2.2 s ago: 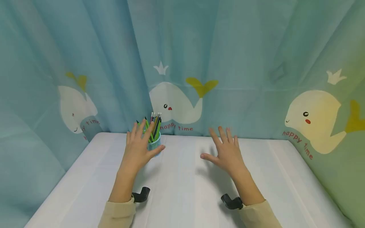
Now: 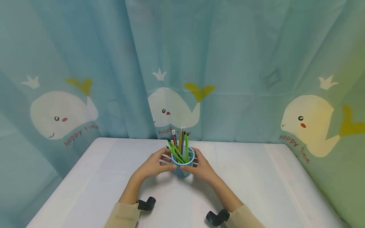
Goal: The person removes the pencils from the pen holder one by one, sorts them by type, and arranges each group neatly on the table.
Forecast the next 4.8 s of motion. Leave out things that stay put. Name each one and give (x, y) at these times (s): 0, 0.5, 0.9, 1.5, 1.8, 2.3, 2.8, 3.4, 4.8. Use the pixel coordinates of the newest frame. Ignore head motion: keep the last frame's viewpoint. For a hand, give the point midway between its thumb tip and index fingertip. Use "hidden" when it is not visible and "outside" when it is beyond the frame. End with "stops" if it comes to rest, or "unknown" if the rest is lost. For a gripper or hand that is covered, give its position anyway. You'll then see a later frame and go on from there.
blue pen holder: (182, 165) (191, 170) (194, 177) (195, 180) stops
green pencil: (187, 148) (187, 148) (187, 148) (187, 148) (198, 162) (201, 160) (210, 152) (227, 145) (235, 172)
left hand: (174, 161) (180, 167) (183, 171) (191, 173) stops
right hand: (184, 157) (192, 161) (195, 168) (197, 162) (196, 163) (198, 161) (208, 150) (225, 141) (232, 163)

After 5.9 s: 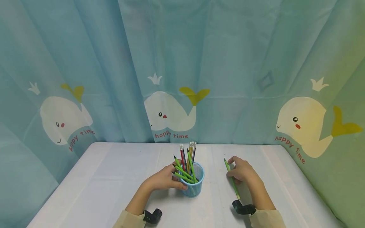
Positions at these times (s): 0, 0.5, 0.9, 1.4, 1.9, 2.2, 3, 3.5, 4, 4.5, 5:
green pencil: (192, 165) (192, 165) (192, 165) (191, 165) (192, 166) (192, 164) (203, 158) (211, 156) (215, 156) (218, 159) (219, 166)
right hand: (229, 170) (219, 157) (200, 159) (191, 166) (194, 163) (195, 160) (206, 149) (213, 146) (217, 145) (218, 149) (216, 155)

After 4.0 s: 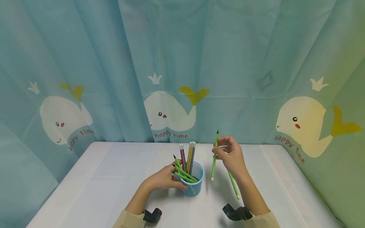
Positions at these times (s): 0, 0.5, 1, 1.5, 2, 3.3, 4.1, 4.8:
green pencil: (215, 156) (218, 159) (219, 166) (220, 171) (221, 174) stops
right hand: (216, 145) (217, 148) (216, 155) (217, 161) (218, 164) (185, 170) (178, 178) (187, 167)

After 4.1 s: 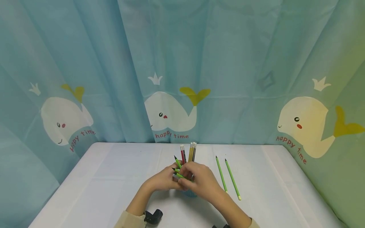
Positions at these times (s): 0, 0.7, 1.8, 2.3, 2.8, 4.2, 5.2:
green pencil: (181, 173) (190, 171) (207, 158) (215, 154) (221, 153) (227, 162) (223, 173)
right hand: (179, 179) (188, 168) (210, 152) (218, 145) (223, 143) (226, 147) (224, 157)

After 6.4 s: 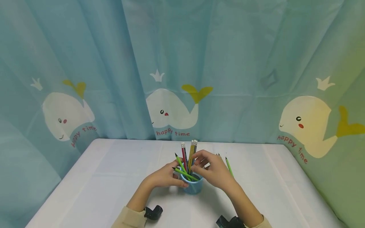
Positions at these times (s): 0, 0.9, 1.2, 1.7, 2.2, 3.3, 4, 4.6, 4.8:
green pencil: (185, 174) (181, 174) (183, 175) (191, 170) (198, 164) (225, 155) (232, 157) (233, 160) (233, 162)
right hand: (192, 164) (179, 177) (180, 177) (189, 167) (199, 158) (229, 141) (234, 140) (233, 143) (232, 145)

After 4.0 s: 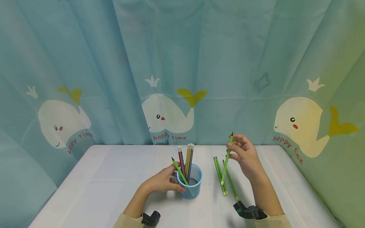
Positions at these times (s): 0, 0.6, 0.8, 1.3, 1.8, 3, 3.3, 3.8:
green pencil: (227, 158) (229, 161) (229, 163) (230, 168) (228, 171) (226, 179) stops
right hand: (229, 142) (228, 145) (228, 147) (227, 151) (226, 154) (225, 156) (220, 153) (204, 155)

